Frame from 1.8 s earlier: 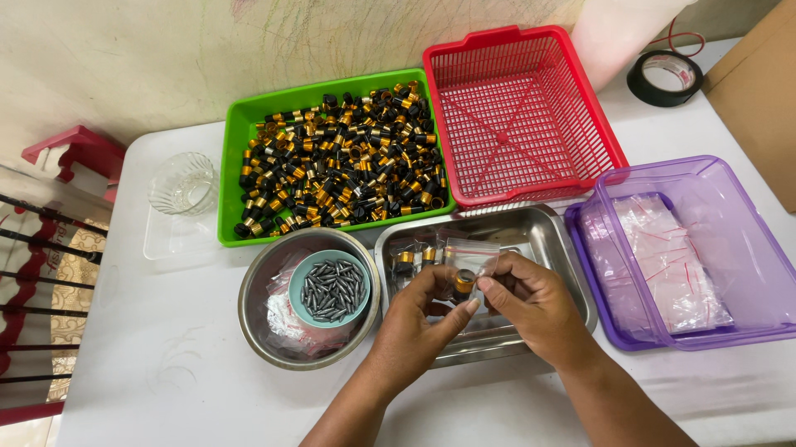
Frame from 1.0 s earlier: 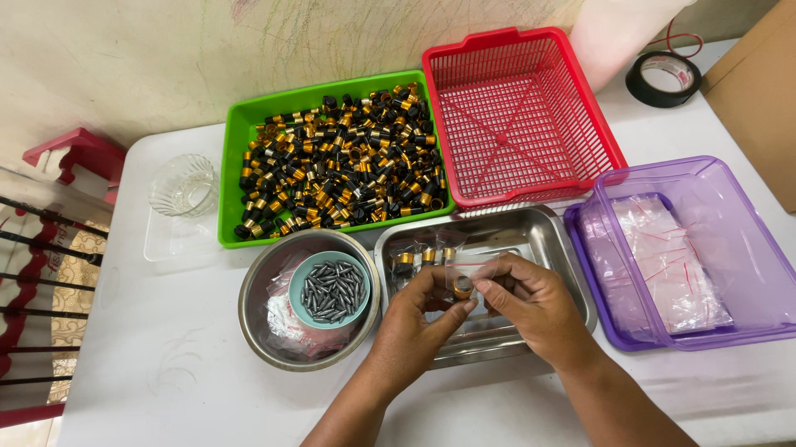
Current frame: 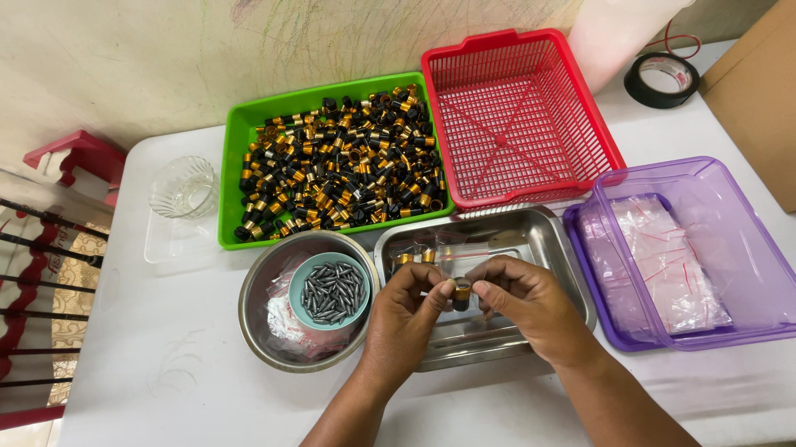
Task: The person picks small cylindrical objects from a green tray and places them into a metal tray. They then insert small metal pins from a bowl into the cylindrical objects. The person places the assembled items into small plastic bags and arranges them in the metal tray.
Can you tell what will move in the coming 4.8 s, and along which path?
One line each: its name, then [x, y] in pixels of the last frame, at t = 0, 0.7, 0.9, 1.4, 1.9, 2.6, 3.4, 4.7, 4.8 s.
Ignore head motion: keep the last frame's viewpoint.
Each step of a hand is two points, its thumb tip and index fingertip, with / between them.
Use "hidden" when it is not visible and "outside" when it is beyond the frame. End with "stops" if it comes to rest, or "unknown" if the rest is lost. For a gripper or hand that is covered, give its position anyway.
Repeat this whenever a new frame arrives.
small clear bag containing a black and gold cap: [461, 291] [481, 259] [503, 242] [476, 250] [469, 253] [457, 254] [447, 251] stops
left hand: [449, 284]/[442, 290] [434, 274]/[434, 273] [407, 266]/[411, 266] [477, 322]/[462, 305] [492, 331]/[464, 292] [477, 324]/[453, 288] [444, 297]/[439, 279] [446, 302]/[437, 291] [446, 303]/[437, 292]
right hand: [477, 288]/[467, 281] [500, 268]/[493, 262] [523, 249]/[516, 240] [488, 250]/[487, 260] [479, 274]/[471, 248] [465, 277]/[459, 252] [469, 289]/[439, 265] [459, 292]/[439, 263] [458, 294]/[441, 265]

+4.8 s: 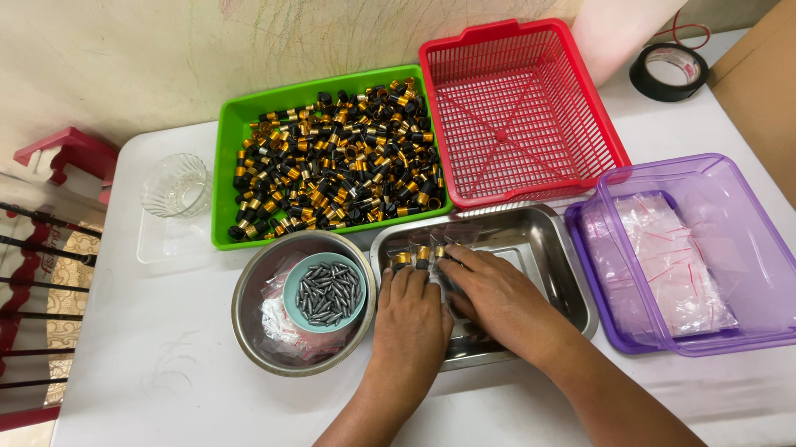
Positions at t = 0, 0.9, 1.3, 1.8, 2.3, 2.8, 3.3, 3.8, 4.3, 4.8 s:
left hand: [444, 304]/[435, 294] [444, 298]/[436, 256] [448, 292]/[450, 278] [446, 284]/[449, 279] [455, 293]/[460, 289] [456, 294]/[460, 294] [456, 297]/[458, 297] [460, 303]/[464, 306] stops
right hand: [457, 295]/[439, 265] [456, 295]/[444, 258] [458, 277]/[482, 296] [454, 276]/[484, 293] [462, 289]/[466, 290] [461, 290]/[463, 297] [461, 291]/[463, 302] [464, 297]/[465, 313] [463, 300]/[464, 315] [457, 310]/[465, 313]

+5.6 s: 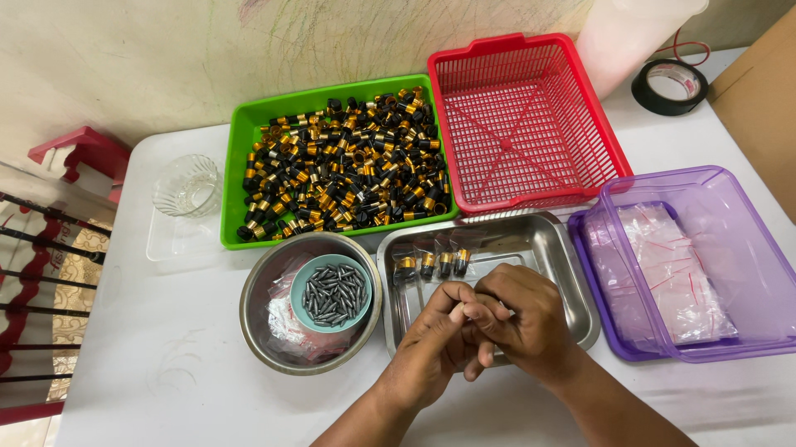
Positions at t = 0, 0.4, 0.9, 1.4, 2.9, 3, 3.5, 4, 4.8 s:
left hand: [461, 309]/[473, 310] [460, 311]/[470, 310] [464, 306]/[475, 311] [468, 311]/[479, 313] [476, 311]/[480, 294] [471, 309]/[473, 291] [471, 310]/[470, 309] [463, 309]/[464, 304] [314, 117]/[316, 119]
right hand: [470, 308]/[483, 308] [464, 314]/[485, 302] [469, 307]/[482, 305] [475, 307]/[483, 306] [474, 288]/[475, 291] [471, 285]/[475, 289] [470, 277]/[476, 276] [465, 280]/[471, 282] [460, 285]/[469, 286]

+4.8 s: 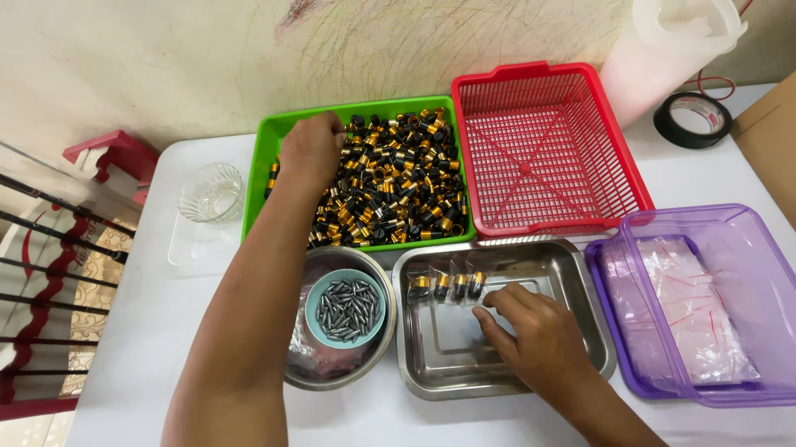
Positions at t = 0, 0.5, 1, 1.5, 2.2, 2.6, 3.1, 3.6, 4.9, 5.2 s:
black and gold cylindrical cap: hidden hidden [358, 103] [447, 266] [483, 303] [476, 320] [469, 318] [465, 319] [468, 329] [486, 318]
left hand: [339, 136]/[341, 138] [368, 127]/[348, 117] [366, 107]/[356, 101] [442, 255]/[452, 240] [474, 320]/[475, 293] [471, 339]/[470, 314] [467, 338]/[464, 313] [465, 339]/[460, 319] [459, 333]/[460, 328] [443, 336]/[442, 319]
right hand: [478, 312]/[486, 313] [476, 306]/[483, 303] [480, 307]/[489, 308] [482, 315]/[489, 295] [481, 327]/[479, 305] [471, 336]/[470, 306] [468, 334]/[468, 310] [463, 338]/[462, 315] [469, 338]/[462, 316] [478, 330]/[477, 307]

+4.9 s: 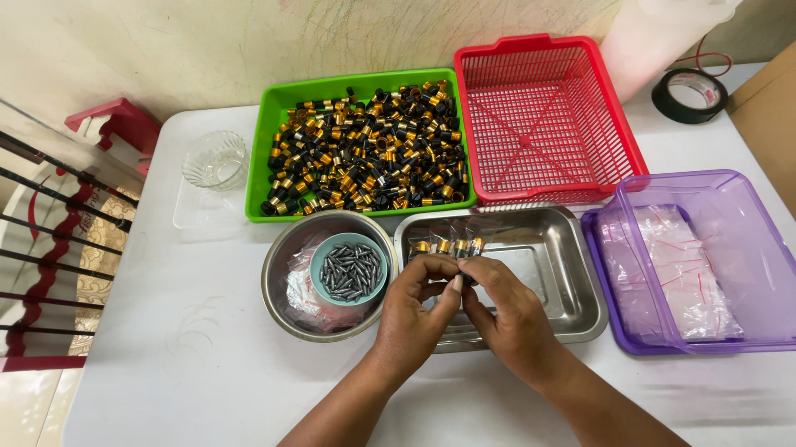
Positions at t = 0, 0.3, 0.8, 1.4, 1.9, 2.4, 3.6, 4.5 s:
black and gold cylindrical cap: [466, 278] [485, 267] [494, 260] [494, 259] [491, 262] [493, 260] hidden hidden
small clear zip bag: hidden hidden hidden hidden hidden [277, 227] [468, 282] [456, 277]
left hand: [458, 281]/[459, 276] [443, 280]/[442, 264] [289, 272]/[285, 269] [310, 256]/[303, 250] [310, 250]/[302, 247] [274, 223]/[270, 229] [468, 279]/[459, 249] [441, 270]/[436, 275]
right hand: [467, 289]/[461, 265] [476, 278]/[476, 256] [485, 265]/[485, 248] [487, 267]/[486, 248] [484, 269]/[482, 250] [485, 269]/[484, 249] [475, 285]/[466, 282] [480, 273]/[473, 272]

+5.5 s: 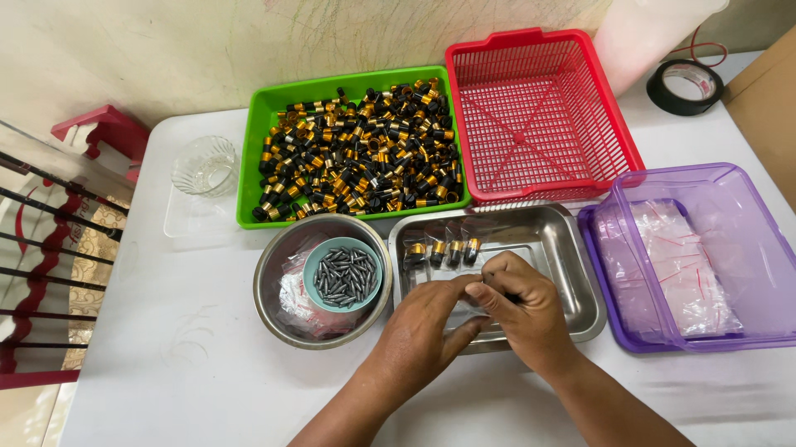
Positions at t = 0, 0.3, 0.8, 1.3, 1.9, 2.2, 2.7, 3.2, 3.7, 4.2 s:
black and gold cylindrical cap: hidden hidden [502, 307] [526, 294] [498, 306] [501, 305] [509, 265] [499, 265] [496, 256] [482, 261]
small clear zip bag: [469, 302] [462, 284] [462, 287] [456, 286] [453, 289] [452, 289] [445, 282] stops
left hand: [485, 324]/[480, 284] [469, 303]/[460, 269] [468, 303]/[463, 268] [433, 277]/[430, 255] [462, 297]/[452, 266] [462, 297]/[454, 267] [462, 293]/[447, 260] stops
right hand: [472, 288]/[487, 314] [506, 284]/[501, 269] [461, 305]/[456, 290] [483, 287]/[472, 275] [461, 306]/[448, 297] [463, 305]/[452, 297] [503, 272]/[495, 235] [490, 272]/[491, 254] [502, 265]/[487, 244] [493, 278]/[497, 258]

